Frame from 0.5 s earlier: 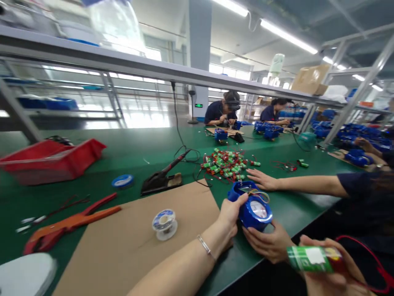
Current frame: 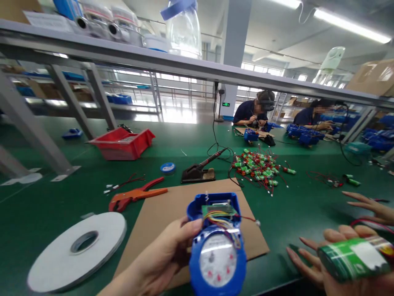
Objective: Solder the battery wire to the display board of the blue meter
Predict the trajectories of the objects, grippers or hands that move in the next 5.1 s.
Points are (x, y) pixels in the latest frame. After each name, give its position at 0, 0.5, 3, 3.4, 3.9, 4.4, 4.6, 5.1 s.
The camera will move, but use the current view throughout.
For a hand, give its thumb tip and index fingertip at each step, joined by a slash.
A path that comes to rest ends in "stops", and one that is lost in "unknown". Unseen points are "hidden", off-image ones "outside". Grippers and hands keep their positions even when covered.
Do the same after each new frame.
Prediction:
green battery with red leads: (356, 259) (192, 212) (150, 233) (149, 233) (147, 233) (138, 228) stops
blue water meter: (215, 243) (152, 258) (155, 252) (157, 255) (154, 254) (150, 253) (151, 249) (151, 249)
green display board: (218, 212) (162, 225) hidden hidden hidden outside stops
left hand: (210, 218)/(216, 217) (143, 236)/(157, 232) (123, 241)/(127, 236) (134, 230)/(143, 226) (133, 228)/(138, 234) (134, 226)/(135, 232) (121, 230)/(126, 228) (120, 254)/(120, 242)
right hand: (372, 266)/(354, 230) (191, 214)/(198, 194) (137, 240)/(139, 227) (136, 239)/(136, 227) (132, 238)/(143, 231) (133, 229)/(140, 216) (173, 216)/(177, 210) (207, 234)/(201, 224)

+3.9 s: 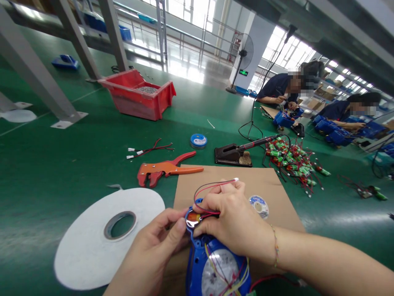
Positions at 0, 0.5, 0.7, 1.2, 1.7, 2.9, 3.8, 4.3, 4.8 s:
green battery with red leads: (194, 218) (193, 216) (193, 213) (193, 213) (193, 213) (224, 172) (232, 170) (220, 165) (220, 165)
blue water meter: (215, 251) (217, 253) (217, 248) (217, 248) (216, 242) (212, 189) (213, 181) (202, 185) (202, 185)
green display board: hidden outside outside outside hidden (265, 205) (265, 195) (265, 190) (265, 190)
left hand: (192, 218)/(191, 222) (190, 214)/(187, 219) (176, 219)/(171, 210) (187, 258)/(171, 230) (196, 246)/(192, 228) (234, 188)/(203, 160) (234, 182)/(219, 156) (256, 232)/(251, 214) (212, 200)/(189, 173)
right hand: (189, 229)/(202, 223) (206, 228)/(206, 206) (262, 220)/(252, 205) (304, 248)/(285, 230) unknown

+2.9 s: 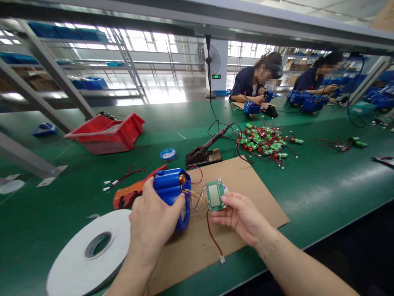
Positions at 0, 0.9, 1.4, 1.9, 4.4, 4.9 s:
green battery with red leads: (182, 178) (194, 174) (191, 196) stops
blue water meter: (169, 197) (177, 190) (168, 197) (168, 197) (186, 202) (188, 198)
green display board: (215, 196) (219, 187) (209, 183) (209, 183) hidden hidden
left hand: (184, 191)/(153, 177) (191, 184)/(171, 167) (207, 221)/(203, 207) (162, 207)/(137, 192) (193, 237)/(173, 203) (190, 235)/(175, 197)
right hand: (219, 198)/(223, 199) (224, 184)/(228, 188) (228, 173)/(230, 183) (210, 138)/(213, 147) unknown

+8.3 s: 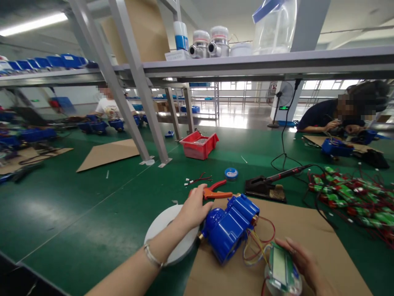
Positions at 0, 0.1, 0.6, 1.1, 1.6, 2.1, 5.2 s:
green display board: hidden hidden hidden (277, 259) (275, 262) (280, 253) (270, 238)
white solder wire spool: hidden hidden hidden (280, 273) (279, 276) (283, 265) (279, 245)
small round blue tin: (231, 173) (231, 173) (231, 173) (233, 170) (216, 194) (220, 194) (220, 194)
black soldering iron: (282, 176) (282, 176) (282, 176) (282, 176) (282, 176) (282, 176) (308, 181)
left hand: (214, 199)/(209, 187) (215, 198)/(210, 183) (230, 186)/(229, 171) (235, 172)/(231, 163) (221, 198)/(220, 186) (249, 236)/(251, 223) unknown

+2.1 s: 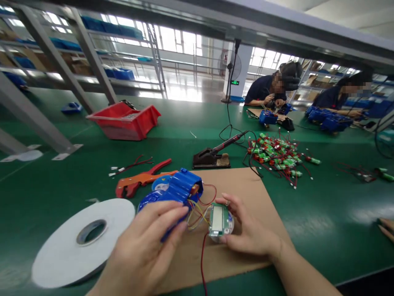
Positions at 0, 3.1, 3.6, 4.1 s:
green display board: (219, 220) (210, 211) stops
white solder wire spool: (221, 228) (218, 214) stops
black soldering iron: (226, 144) (243, 153) (248, 152) (262, 147)
right hand: (223, 242)/(223, 198) (244, 148)/(243, 152) (246, 149)/(245, 150) (256, 144)/(258, 145)

